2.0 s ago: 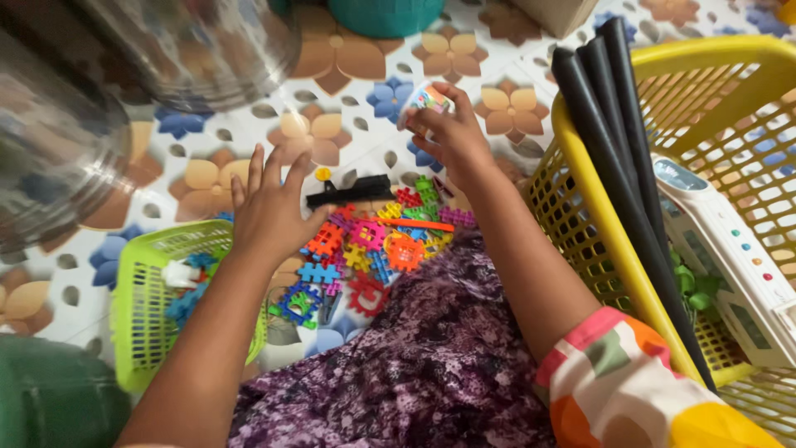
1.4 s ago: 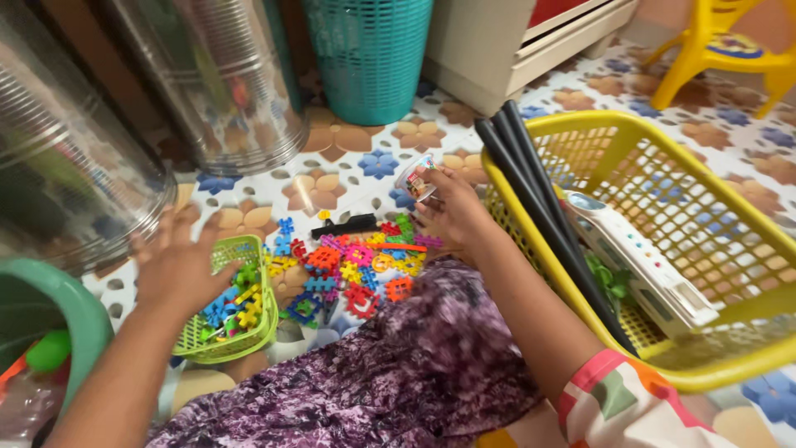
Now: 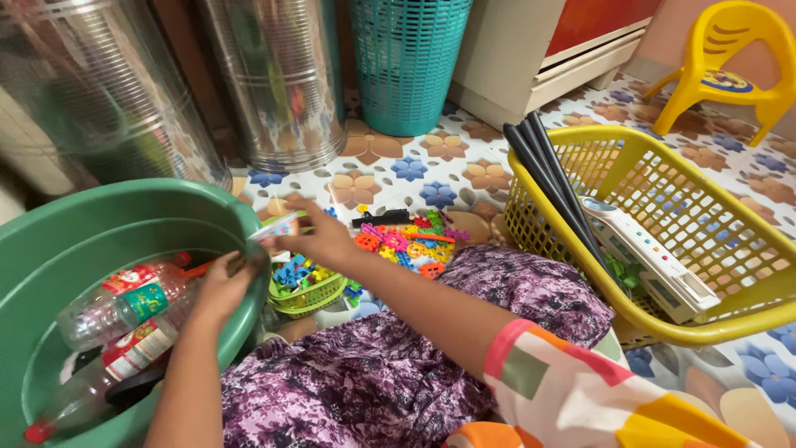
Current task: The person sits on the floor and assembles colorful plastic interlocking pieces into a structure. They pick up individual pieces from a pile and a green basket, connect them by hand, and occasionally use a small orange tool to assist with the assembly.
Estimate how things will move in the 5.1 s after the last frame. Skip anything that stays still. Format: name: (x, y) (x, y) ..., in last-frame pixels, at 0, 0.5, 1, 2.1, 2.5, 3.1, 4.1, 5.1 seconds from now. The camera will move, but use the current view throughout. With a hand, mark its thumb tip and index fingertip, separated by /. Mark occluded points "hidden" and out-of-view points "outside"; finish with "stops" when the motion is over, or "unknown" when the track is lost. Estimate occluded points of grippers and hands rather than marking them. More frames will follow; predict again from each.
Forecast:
small white plastic cup with printed label: (279, 228) hidden hidden (172, 342) stops
left hand: (253, 256)/(237, 247) (146, 261)/(128, 249) (221, 249)/(193, 225) (334, 268)/(333, 239) (338, 268)/(339, 253) (369, 315)/(359, 299) (371, 295)/(367, 279) (359, 277)/(339, 245)
right hand: (270, 246)/(291, 203) (210, 260)/(241, 216) (304, 222)/(311, 191) (366, 285)/(358, 269) (380, 303)/(373, 275) (365, 287)/(355, 280) (382, 299)/(389, 289) (363, 220)/(364, 230)

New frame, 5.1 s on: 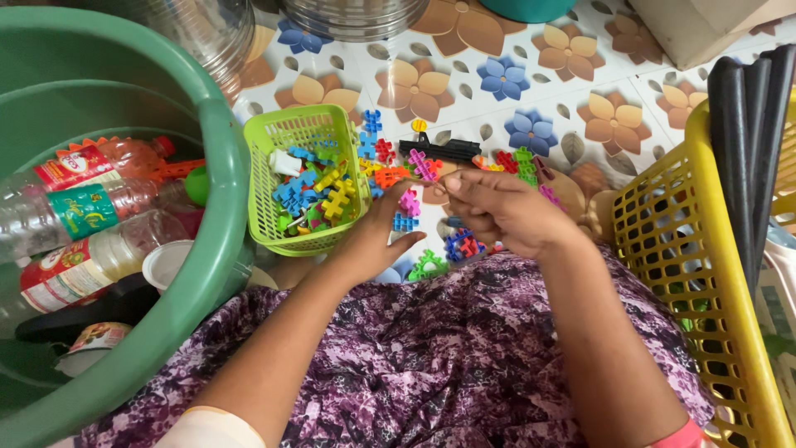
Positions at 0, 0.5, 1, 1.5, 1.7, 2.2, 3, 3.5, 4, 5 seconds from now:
thin multicolored string: (435, 182) (488, 196) (405, 210) (426, 212) (422, 200) (383, 200) (431, 224) (389, 196) (409, 247) (380, 195)
left hand: (420, 238)/(405, 185) (414, 223)/(411, 223) (404, 211)/(420, 187) (406, 209)/(419, 209) (408, 215)/(424, 211) (375, 180)/(374, 157) (408, 209)/(408, 228) (383, 192)/(397, 169) (400, 222)/(414, 206) (378, 181)/(389, 162)
right hand: (458, 182)/(454, 197) (610, 109)/(604, 94) (445, 188)/(437, 179) (432, 198)/(432, 190) (438, 192)/(440, 186) (398, 250)/(402, 250) (445, 200)/(434, 200) (447, 209)/(446, 207) (399, 248)/(395, 245) (394, 244)/(393, 241)

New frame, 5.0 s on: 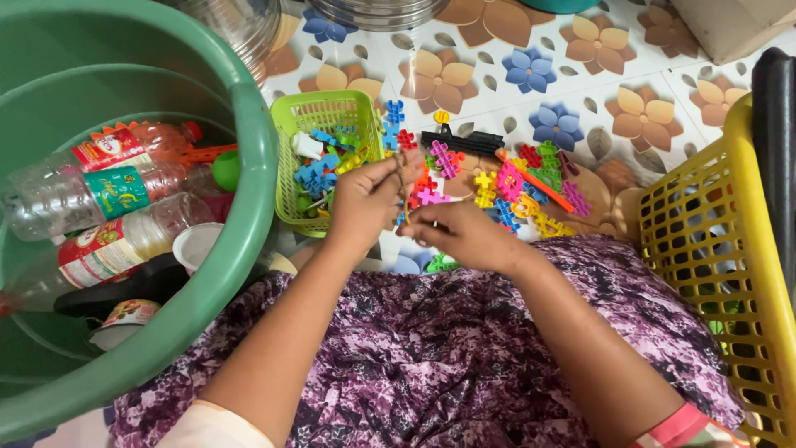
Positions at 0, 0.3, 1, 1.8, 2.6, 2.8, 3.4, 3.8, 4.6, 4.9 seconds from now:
thin multicolored string: (402, 184) (432, 203) (420, 204) (419, 181) (469, 178) (464, 178) (416, 184) (416, 198) (443, 211) (426, 187)
left hand: (401, 170)/(411, 151) (421, 210)/(431, 201) (416, 193)/(429, 200) (413, 188)/(419, 191) (425, 200)/(438, 200) (431, 206)/(445, 209) (373, 142)/(386, 126) (397, 161)/(401, 139) (438, 209)/(457, 198) (421, 186)/(434, 170)
right hand: (415, 234)/(413, 231) (446, 213)/(442, 209) (450, 204)/(444, 199) (483, 186)/(480, 161) (476, 173)/(464, 183) (476, 175)/(463, 166) (455, 238)/(444, 231) (461, 236)/(448, 230) (472, 197)/(462, 192) (433, 224)/(433, 235)

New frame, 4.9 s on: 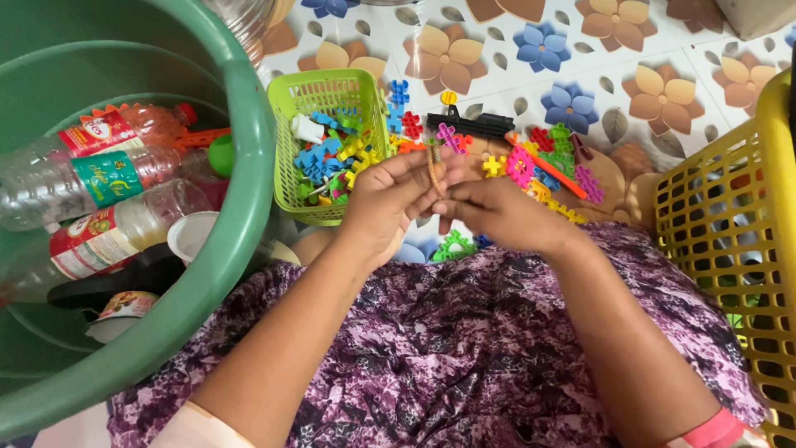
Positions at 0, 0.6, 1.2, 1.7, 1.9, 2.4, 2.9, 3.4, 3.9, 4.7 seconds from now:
thin multicolored string: (435, 171) (439, 182) (448, 210) (411, 160) (401, 156) (427, 167) (451, 187) (397, 149) (442, 192) (450, 207)
left hand: (431, 170)/(445, 152) (431, 182)/(436, 170) (446, 210)/(462, 203) (412, 153)/(423, 139) (401, 150)/(409, 134) (418, 167)/(427, 157) (452, 194)/(468, 184) (399, 143)/(404, 126) (436, 197)/(443, 193) (457, 213)/(471, 203)
right hand: (442, 210)/(441, 221) (453, 207)/(449, 202) (470, 179)/(462, 176) (423, 217)/(421, 226) (430, 207)/(423, 208) (454, 185)/(452, 181) (477, 167)/(463, 166) (419, 215)/(411, 219) (460, 192)/(455, 188) (467, 178)/(451, 175)

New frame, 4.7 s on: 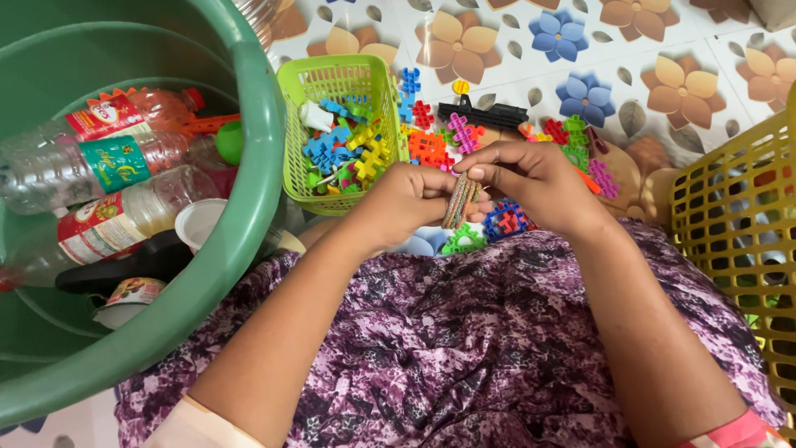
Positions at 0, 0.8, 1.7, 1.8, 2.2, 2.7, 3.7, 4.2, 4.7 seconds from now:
thin multicolored string: (459, 200) (451, 202) (452, 224) (451, 220) (451, 214) (442, 212) (419, 150) (418, 148) (412, 146)
left hand: (467, 207)/(481, 197) (457, 205)/(476, 199) (455, 227)/(476, 221) (455, 225)/(474, 219) (454, 218)/(478, 211) (436, 212)/(464, 215) (409, 133)/(417, 155) (407, 127)/(406, 153) (401, 123)/(396, 152)
right hand: (477, 171)/(461, 168) (467, 178)/(452, 176) (488, 216)/(466, 200) (486, 216)/(468, 199) (479, 213)/(466, 193) (479, 212)/(461, 213) (467, 171)/(449, 166) (463, 174)/(447, 170) (463, 180)/(444, 175)

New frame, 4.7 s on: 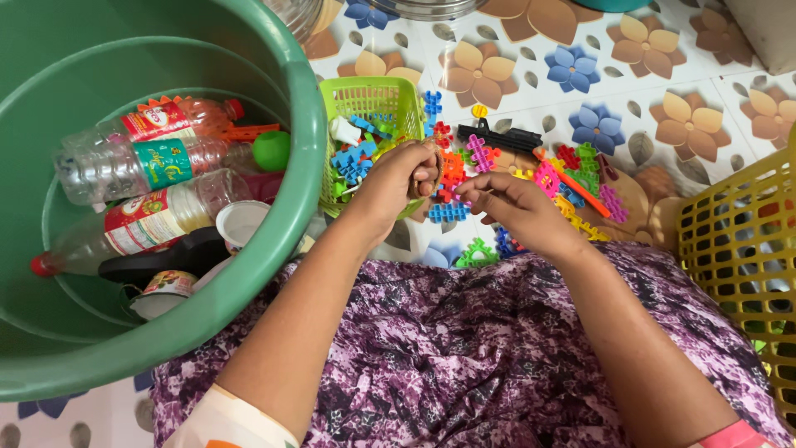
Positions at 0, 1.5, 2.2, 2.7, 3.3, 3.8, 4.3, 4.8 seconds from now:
thin multicolored string: (437, 165) (432, 164) (428, 169) (408, 131) (264, 102) hidden hidden hidden
left hand: (427, 145)/(421, 170) (422, 151)/(423, 169) (426, 147)/(437, 162) (414, 133)/(418, 125) (256, 91)/(249, 87) (282, 133)/(270, 150) (429, 161)/(422, 126) (461, 209)/(462, 179)
right hand: (480, 199)/(462, 194) (471, 201)/(458, 200) (472, 200)/(459, 198) (474, 198)/(460, 195) (472, 196)/(464, 172) (484, 185)/(471, 172) (561, 183)/(548, 161) (590, 204)/(590, 193)

